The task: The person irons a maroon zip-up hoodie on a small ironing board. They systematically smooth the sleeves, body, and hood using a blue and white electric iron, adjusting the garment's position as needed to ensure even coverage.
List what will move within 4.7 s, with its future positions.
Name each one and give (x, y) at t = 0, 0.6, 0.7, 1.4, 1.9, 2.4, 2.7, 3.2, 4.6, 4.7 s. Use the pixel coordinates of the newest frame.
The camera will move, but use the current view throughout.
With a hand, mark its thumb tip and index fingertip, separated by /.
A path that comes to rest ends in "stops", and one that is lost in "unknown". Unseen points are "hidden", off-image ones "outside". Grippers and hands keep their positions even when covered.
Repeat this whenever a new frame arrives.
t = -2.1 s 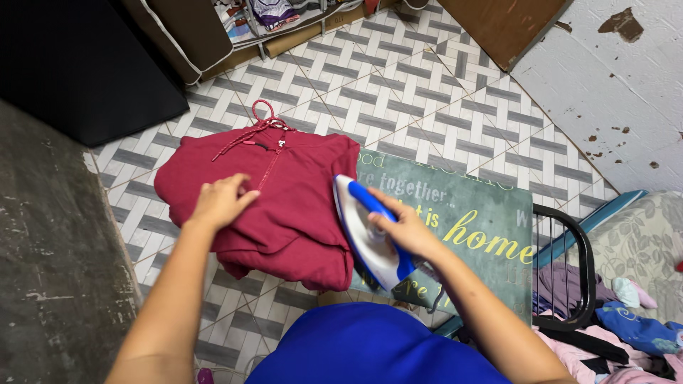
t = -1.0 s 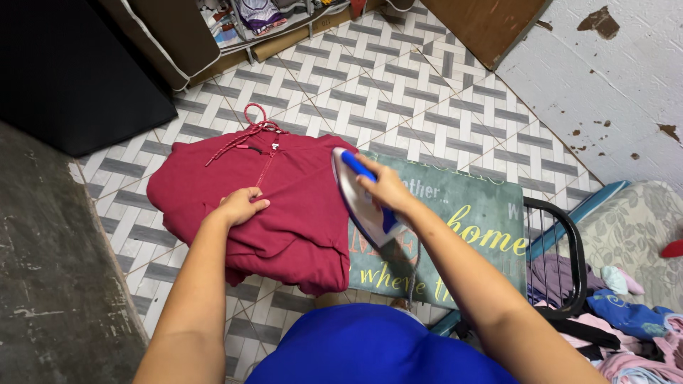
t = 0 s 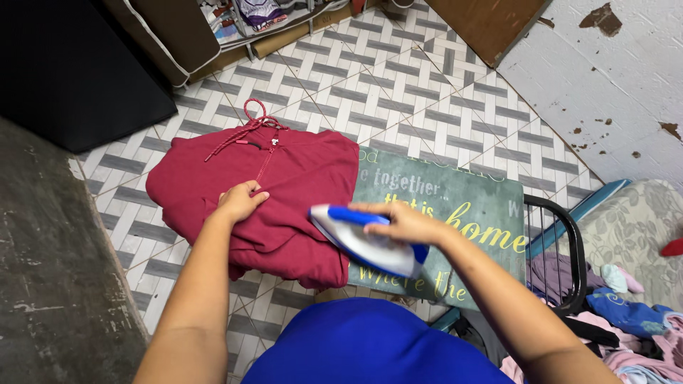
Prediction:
maroon zip-up hoodie: (263, 202) (261, 203) (261, 203) (266, 197) (292, 201) (317, 208) (304, 203) (293, 214) (315, 204) (314, 208)
blue and white electric iron: (370, 239) (395, 241) (405, 220) (475, 229) (578, 263) (568, 270) (553, 260) stops
left hand: (266, 195)/(257, 195) (230, 188)/(223, 181) (209, 189)/(196, 184) (398, 163)/(385, 160) (549, 214)/(539, 199) (508, 248)/(518, 236) (400, 244)/(409, 224) (383, 232)/(388, 217) (219, 167)/(187, 149) (226, 159)/(199, 132)
right hand: (363, 227)/(347, 200) (386, 225)/(374, 198) (402, 207)/(397, 178) (483, 213)/(484, 191) (590, 248)/(597, 227) (575, 252)/(582, 238) (543, 235)/(555, 213) (521, 185)/(517, 177) (442, 187)/(440, 191) (445, 181)/(442, 184)

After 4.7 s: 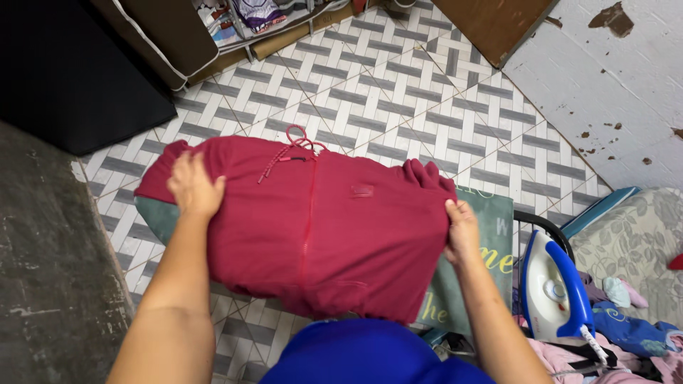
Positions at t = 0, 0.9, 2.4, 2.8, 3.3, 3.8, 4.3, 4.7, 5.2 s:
maroon zip-up hoodie: (315, 226) (311, 222) (319, 237) (331, 239) (338, 233) (328, 227) (326, 232) (314, 230) (323, 233)
left hand: (225, 177)/(197, 151) (135, 268)/(127, 281) (172, 236)/(157, 234) (222, 182)/(208, 160) (186, 170)/(185, 164) (261, 151)/(239, 131) (226, 127)/(226, 125) (312, 189)/(304, 170) (470, 296)/(472, 267)
right hand: (450, 201)/(446, 204) (391, 154)/(391, 155) (464, 247)/(467, 248) (484, 204)/(490, 206) (492, 187)/(499, 191) (476, 206)/(507, 205) (536, 183)/(541, 187) (505, 210)/(507, 214) (496, 259)/(497, 255)

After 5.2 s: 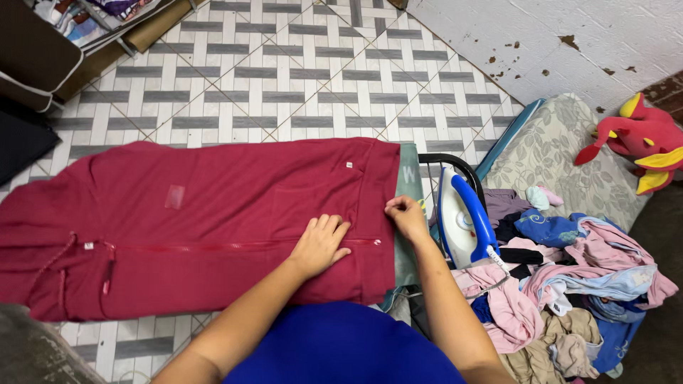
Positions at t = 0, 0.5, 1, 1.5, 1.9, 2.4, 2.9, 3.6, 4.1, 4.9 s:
maroon zip-up hoodie: (208, 226) (219, 225) (230, 223) (234, 224) (234, 222) (222, 229) (225, 227) (233, 234) (241, 220) (225, 229)
left hand: (349, 251)/(347, 223) (362, 245)/(365, 231) (390, 235)/(391, 219) (198, 237)/(165, 229) (60, 265)/(36, 294) outside (51, 225)/(1, 232) (86, 215)/(68, 221) (105, 127)/(97, 130) (222, 190)/(201, 163)
right hand: (389, 208)/(390, 204) (394, 227)/(392, 219) (409, 208)/(402, 209) (387, 198)/(397, 194) (383, 179)/(384, 188) (381, 181)/(390, 183) (383, 179)/(387, 188) (390, 185)/(403, 192) (393, 127)/(395, 127) (313, 198)/(328, 169)

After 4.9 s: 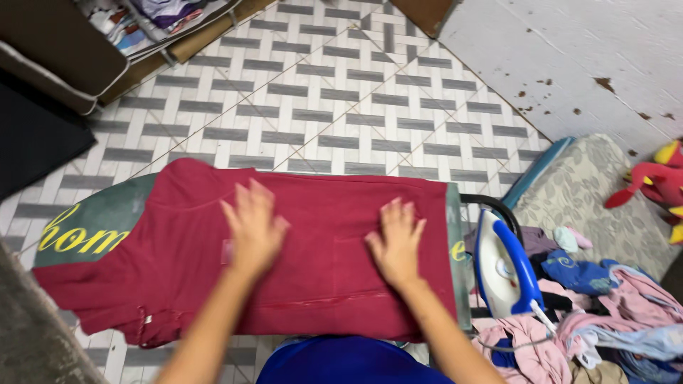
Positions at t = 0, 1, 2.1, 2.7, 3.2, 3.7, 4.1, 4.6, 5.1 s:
maroon zip-up hoodie: (283, 254) (283, 254) (283, 254) (283, 254) (268, 261) (272, 259) (264, 256) (264, 252) (267, 248)
blue and white electric iron: (506, 267) (515, 256) (476, 211) (311, 259) (284, 231) (284, 224) (213, 282) (192, 280) (184, 291)
left hand: (284, 222)/(267, 194) (433, 276)/(421, 237) (384, 265)/(368, 233) (211, 283)/(181, 262) (141, 242)/(116, 232) (134, 233)/(133, 234) (129, 235)/(129, 240) stops
right hand: (370, 235)/(389, 207) (528, 248)/(547, 229) (477, 207)/(496, 179) (302, 266)/(297, 237) (261, 236)/(267, 208) (263, 227)/(269, 199) (200, 292)/(179, 258) (164, 285)/(143, 254) (158, 298)/(139, 265)

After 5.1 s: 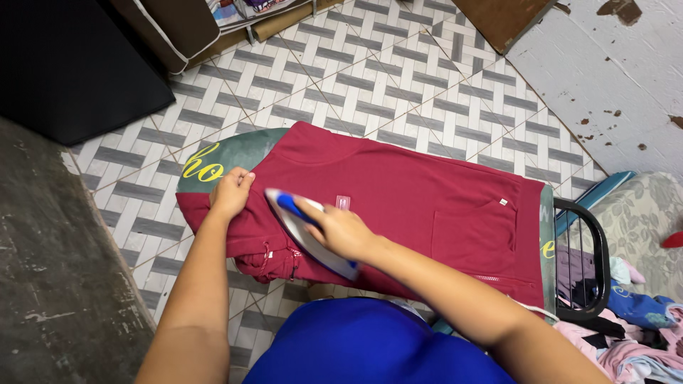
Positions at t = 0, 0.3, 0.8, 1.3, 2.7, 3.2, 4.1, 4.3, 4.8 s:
blue and white electric iron: (312, 231) (395, 240) (398, 188) (401, 176) (327, 172) (380, 172) (412, 245) (421, 221) (431, 192)
left hand: (253, 175)/(248, 179) (252, 174)/(248, 177) (267, 159)/(259, 165) (262, 160)/(260, 167) (259, 182)/(254, 180) (252, 176)/(248, 178) (250, 174)/(242, 174) (315, 196)/(309, 174) (372, 222)/(359, 190)
right hand: (307, 228)/(296, 196) (399, 240)/(385, 209) (393, 181)/(406, 168) (396, 160)/(412, 159) (316, 171)/(331, 158) (374, 161)/(391, 153) (411, 242)/(425, 230) (416, 210)/(437, 210) (423, 179)/(442, 177)

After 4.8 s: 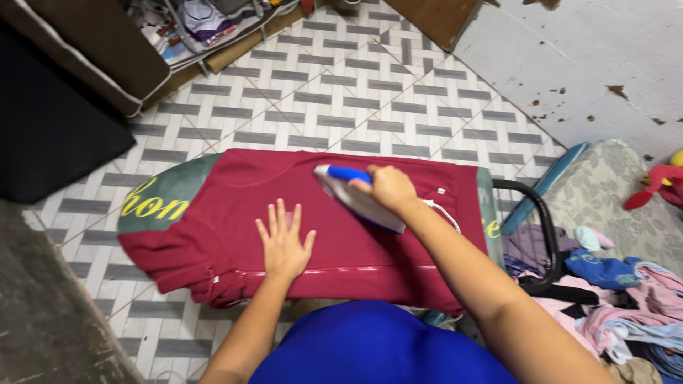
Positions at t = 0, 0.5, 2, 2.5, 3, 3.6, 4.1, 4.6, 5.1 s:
blue and white electric iron: (362, 195) (416, 184) (482, 206) (499, 204) (508, 186) (500, 193) (504, 254) (483, 228) (499, 220)
left hand: (313, 232)/(296, 204) (314, 227)/(294, 201) (418, 244)/(409, 212) (417, 237)/(400, 207) (417, 237)/(400, 206) (413, 236)/(395, 205) (395, 239)/(390, 216) (398, 240)/(382, 233) (386, 231)/(381, 232)
right hand: (350, 184)/(371, 179) (411, 177)/(423, 169) (491, 194)/(502, 183) (504, 188)/(516, 174) (510, 170)/(520, 155) (501, 187)/(493, 165) (512, 261)/(495, 235) (481, 228)/(474, 204) (502, 219)/(492, 198)

